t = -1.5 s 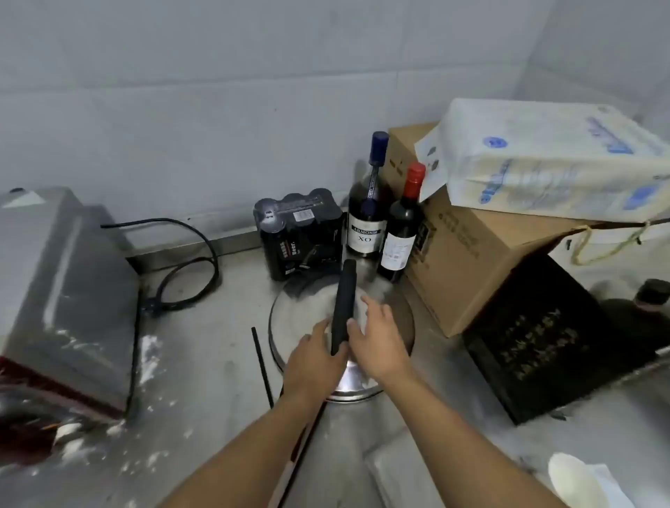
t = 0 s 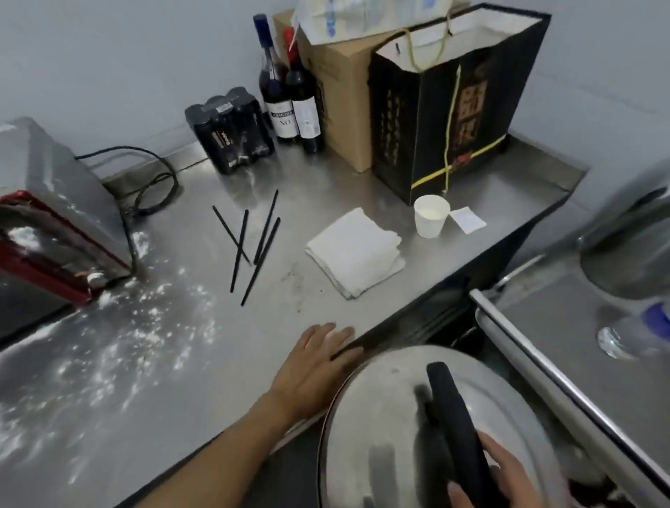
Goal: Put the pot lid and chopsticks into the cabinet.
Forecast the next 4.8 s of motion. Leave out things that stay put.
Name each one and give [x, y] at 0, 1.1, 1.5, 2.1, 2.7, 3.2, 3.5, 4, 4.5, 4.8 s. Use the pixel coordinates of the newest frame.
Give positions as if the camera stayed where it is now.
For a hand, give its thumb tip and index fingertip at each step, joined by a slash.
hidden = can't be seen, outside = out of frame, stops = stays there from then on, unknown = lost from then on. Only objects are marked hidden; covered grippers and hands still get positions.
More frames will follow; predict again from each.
steel pot lid with black handle: [442, 461] [421, 372] [407, 328] hidden hidden hidden hidden hidden hidden hidden
bunch of black chopsticks: [251, 247] [251, 247] [251, 247] [251, 247] [251, 247] [251, 247] [257, 250] [263, 241] [329, 319] [408, 412]
left hand: [347, 377]/[358, 349] [350, 379]/[357, 358] [349, 379]/[356, 362] [346, 378]/[354, 364] [349, 362]/[354, 343] [227, 231]/[219, 250] [242, 235]/[232, 240] [251, 233]/[243, 244] [318, 312]/[328, 330] [401, 425]/[410, 450]
right hand: [425, 467]/[431, 397] [400, 354]/[407, 333] [392, 308]/[394, 297] [381, 322]/[387, 312] [363, 389]/[363, 379] [254, 229]/[267, 225] [258, 234]/[268, 221] [262, 221]/[263, 226] [326, 289]/[324, 303] [405, 400]/[402, 405]

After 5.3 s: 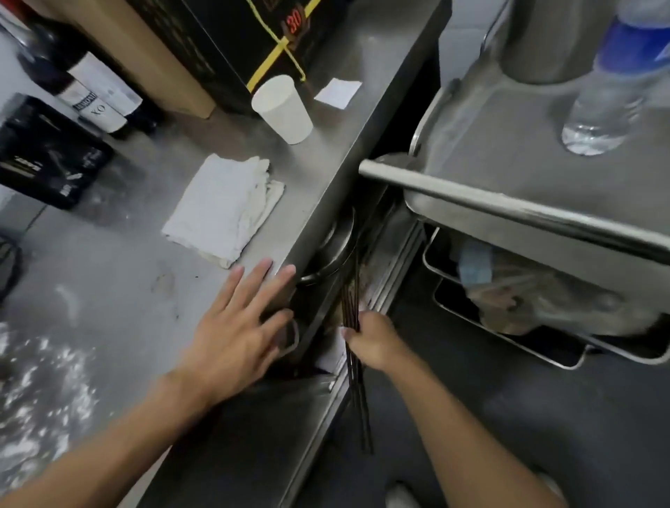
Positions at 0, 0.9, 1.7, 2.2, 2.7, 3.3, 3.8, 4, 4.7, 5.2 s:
bunch of black chopsticks: [355, 340] [357, 268] [346, 260] hidden hidden [350, 282] [363, 244] hidden hidden hidden
left hand: [271, 351]/[280, 321] [289, 339]/[288, 332] [291, 339]/[294, 335] [292, 346]/[295, 338] [336, 324]/[334, 319] [322, 295]/[334, 290] [366, 247]/[356, 233] [366, 235]/[355, 213] [373, 218]/[362, 203] [368, 227]/[355, 210]
right hand: [340, 327]/[347, 337] [328, 280]/[330, 286] [311, 279]/[316, 283] [350, 236]/[350, 244] [360, 204]/[357, 208] [349, 256]/[354, 251] [356, 236]/[356, 241] [357, 209]/[361, 214] [371, 189]/[376, 183] [369, 209]/[367, 199]

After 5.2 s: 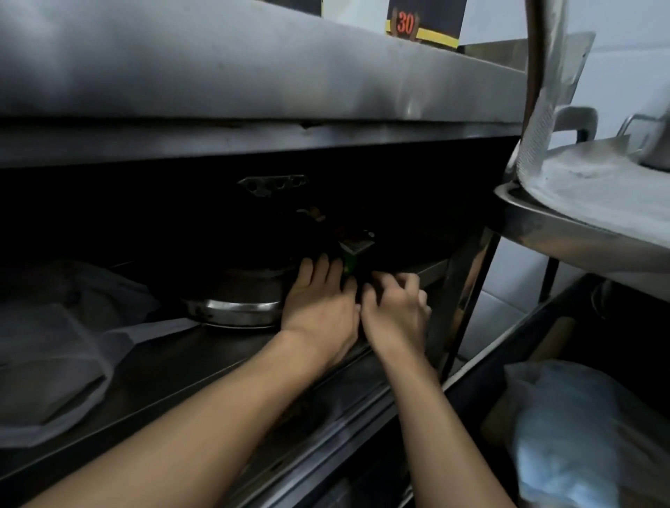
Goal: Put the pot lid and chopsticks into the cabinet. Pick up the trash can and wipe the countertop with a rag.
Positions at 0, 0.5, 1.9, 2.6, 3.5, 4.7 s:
left hand: [356, 303]/[349, 272] [341, 251]/[355, 252] unknown
right hand: [369, 283]/[372, 274] [377, 236]/[351, 224] outside unknown

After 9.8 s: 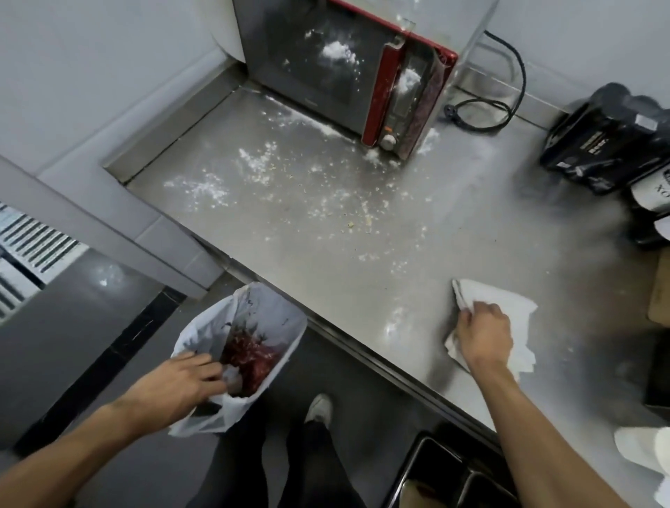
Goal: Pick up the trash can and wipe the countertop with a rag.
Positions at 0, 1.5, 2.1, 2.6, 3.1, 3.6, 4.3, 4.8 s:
small trash can with white liner: [241, 356] [217, 335] [219, 323] [219, 320] [207, 328] [202, 327] [205, 333] [197, 324]
white rag: [493, 325] [407, 219] [336, 222] [276, 249] [220, 293] [233, 299] [214, 313] [266, 275]
left hand: [204, 392]/[218, 395] [183, 366]/[185, 371] [184, 359]/[191, 361] [195, 356]/[198, 358] [198, 350]/[204, 350] [191, 357]/[196, 358] [188, 369]/[197, 369] [177, 362]/[187, 360]
right hand: [468, 310]/[475, 316] [392, 199]/[401, 201] [324, 214]/[333, 199] [263, 244]/[265, 226] [215, 287]/[215, 277] [241, 291]/[228, 288] [218, 297]/[215, 300] [286, 263]/[279, 255]

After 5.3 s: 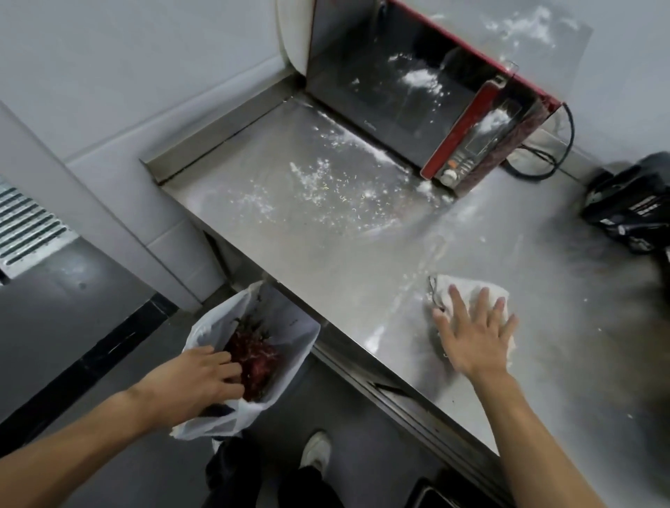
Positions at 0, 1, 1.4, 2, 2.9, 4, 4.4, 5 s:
small trash can with white liner: [248, 359] [256, 355] [232, 353] [240, 338] [243, 343] [236, 338] [234, 333] [228, 331]
white rag: [473, 312] [366, 303] [275, 313] [423, 241] [397, 274] [415, 211] [369, 209] [306, 240]
left hand: [220, 398]/[227, 404] [217, 402]/[225, 404] [221, 392]/[219, 391] [209, 376]/[213, 382] [205, 384]/[214, 387] [209, 375]/[216, 376] [214, 373]/[210, 377] [205, 365]/[212, 369]
right hand: [440, 309]/[453, 288] [327, 300]/[319, 283] [258, 310]/[256, 300] [427, 232]/[419, 222] [385, 264]/[395, 243] [398, 204]/[395, 184] [355, 203]/[347, 187] [291, 237]/[277, 221]

